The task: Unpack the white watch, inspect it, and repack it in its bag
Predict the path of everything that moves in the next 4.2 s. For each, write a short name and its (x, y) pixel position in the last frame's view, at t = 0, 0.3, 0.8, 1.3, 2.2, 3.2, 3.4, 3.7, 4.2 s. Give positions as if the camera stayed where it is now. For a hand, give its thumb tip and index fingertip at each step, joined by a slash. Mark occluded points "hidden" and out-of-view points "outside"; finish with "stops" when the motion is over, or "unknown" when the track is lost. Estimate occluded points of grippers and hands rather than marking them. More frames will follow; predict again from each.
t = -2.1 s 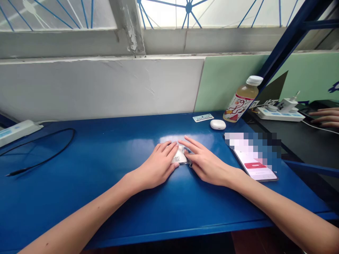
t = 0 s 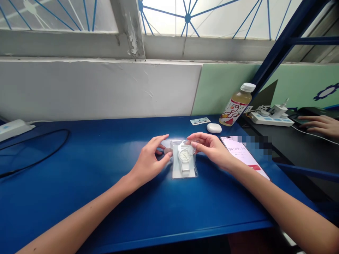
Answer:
clear plastic bag with white card: (184, 159) (185, 162) (187, 161) (185, 159) (183, 160) (176, 153) stops
white wristwatch: (184, 157) (184, 158) (186, 157) (186, 155) (183, 156) (179, 152) stops
left hand: (171, 153)/(172, 138) (170, 150)/(172, 150) (168, 152)/(171, 154) (171, 154)/(173, 149) (180, 179)/(178, 147) (175, 162)/(172, 147) (174, 167)/(173, 146) (171, 169)/(168, 145) (170, 169)/(166, 146)
right hand: (191, 143)/(188, 140) (189, 145)/(186, 143) (192, 147)/(189, 146) (187, 170)/(183, 144) (194, 177)/(189, 140) (191, 153)/(189, 145) (191, 162)/(185, 142) (191, 166)/(185, 143) (192, 167)/(186, 143)

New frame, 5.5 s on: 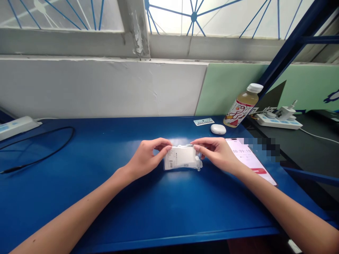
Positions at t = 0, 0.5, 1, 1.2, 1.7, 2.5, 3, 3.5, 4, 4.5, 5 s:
left hand: (172, 148)/(173, 149) (176, 167)/(179, 148) (173, 165)/(177, 149) (174, 166)/(177, 148) (173, 170)/(170, 146) (177, 167)/(176, 148) (170, 167)/(171, 145) (180, 164)/(178, 144) (180, 167)/(179, 148) stops
right hand: (194, 147)/(189, 146) (195, 153)/(190, 142) (192, 167)/(185, 148) (191, 166)/(184, 149) (194, 168)/(189, 144) (191, 168)/(184, 150) (192, 169)/(184, 147) (189, 162)/(184, 148) (197, 156)/(182, 148) stops

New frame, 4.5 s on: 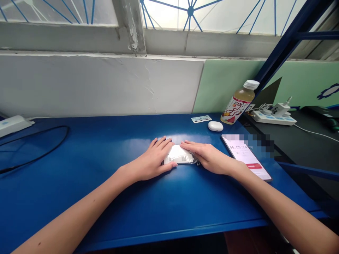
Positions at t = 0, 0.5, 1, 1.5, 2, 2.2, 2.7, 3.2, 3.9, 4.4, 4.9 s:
clear plastic bag with white card: (179, 155) (179, 154) (179, 155) (175, 154) (175, 151) (175, 151) (173, 149) (175, 152) (173, 150) (171, 151) (169, 149)
white wristwatch: hidden hidden hidden hidden hidden hidden (189, 150) (193, 152) (190, 149) (201, 131) (195, 133)
left hand: (177, 165)/(176, 144) (177, 165)/(177, 146) (176, 164)/(177, 147) (167, 162)/(169, 146) (176, 161)/(174, 144) (177, 161)/(176, 146) (173, 159)/(172, 143) (175, 162)/(176, 147) (172, 159)/(172, 145) (172, 160)/(169, 142) (172, 155)/(164, 124)
right hand: (195, 153)/(179, 146) (196, 154)/(180, 146) (196, 154)/(179, 146) (193, 153)/(190, 154) (190, 153)/(183, 148) (190, 155)/(184, 149) (195, 153)/(190, 149) (190, 159)/(184, 151) (192, 153)/(188, 150) (205, 132)/(199, 130) (199, 138)/(192, 130)

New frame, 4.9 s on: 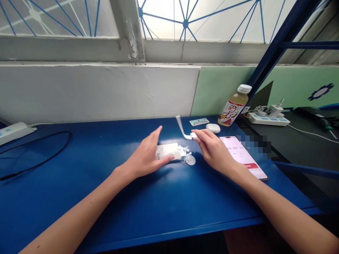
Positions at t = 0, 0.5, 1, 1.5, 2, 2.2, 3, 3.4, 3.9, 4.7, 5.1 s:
clear plastic bag with white card: (169, 152) (158, 149) stops
white wristwatch: (193, 135) (179, 142) (171, 123) (170, 127) (171, 127) (170, 128) (172, 130) (172, 131) (173, 131) (171, 126) (170, 132)
left hand: (172, 157)/(163, 128) (169, 149)/(174, 147) (172, 141)/(179, 150) (176, 145)/(185, 152) (177, 146)/(185, 154) (177, 146)/(184, 154) (184, 152)/(190, 156) (182, 154)/(187, 151) (182, 157)/(188, 157) (174, 143)/(177, 135) (177, 145)/(183, 147)
right hand: (197, 140)/(190, 133) (176, 148)/(171, 139) (168, 113)/(160, 124) (165, 122)/(154, 125) (169, 119)/(155, 124) (171, 119)/(156, 125) (166, 124)/(157, 124) (166, 127)/(158, 122) (167, 129)/(157, 124) (170, 117)/(170, 119) (165, 124)/(165, 128)

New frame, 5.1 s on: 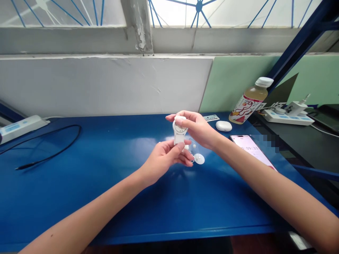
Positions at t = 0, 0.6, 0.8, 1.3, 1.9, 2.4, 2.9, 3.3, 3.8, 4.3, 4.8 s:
white wristwatch: (180, 128) (181, 132) (181, 132) (181, 132) (182, 139) (197, 139) (195, 145) (194, 146) (193, 148) (192, 149) hidden
left hand: (188, 142)/(193, 145) (188, 141)/(195, 152) (185, 140)/(194, 152) (188, 141)/(196, 153) (176, 147)/(181, 136) (181, 161)/(180, 141) (180, 156)/(180, 141) (179, 157)/(178, 141) (182, 159)/(181, 143) stops
right hand: (175, 120)/(175, 123) (182, 109)/(165, 122) (182, 111)/(164, 123) (181, 111)/(166, 123) (191, 145)/(180, 134) (205, 143)/(200, 138) (200, 146)/(196, 146) (200, 151)/(192, 146) (196, 153)/(191, 149) (199, 150)/(192, 148) (200, 157)/(186, 134)

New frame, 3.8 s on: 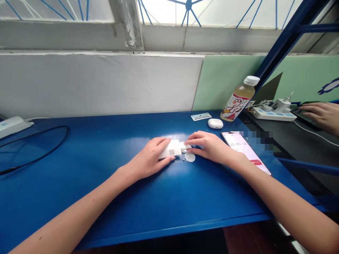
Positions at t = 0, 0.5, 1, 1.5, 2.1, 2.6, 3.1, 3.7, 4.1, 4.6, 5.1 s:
clear plastic bag with white card: (172, 149) (173, 149) (173, 148) (175, 150) (173, 150) (173, 150) (173, 151) (174, 151) (180, 143) (181, 155) (184, 159)
left hand: (174, 157)/(173, 142) (174, 157)/(173, 143) (175, 158)/(175, 142) (174, 159)/(175, 142) (175, 158)/(175, 142) (175, 159)/(176, 142) (175, 159)/(176, 146) (177, 161)/(178, 144) (172, 153)/(176, 138) (173, 150)/(173, 149) (167, 144)/(167, 142)
right hand: (188, 151)/(184, 147) (191, 148)/(185, 146) (191, 155)/(178, 133) (191, 146)/(184, 140) (184, 155)/(179, 149) (186, 155)/(179, 152) (184, 156)/(177, 160) (192, 148)/(179, 141) (193, 141)/(188, 139) (188, 139)/(185, 136) (188, 142)/(185, 142)

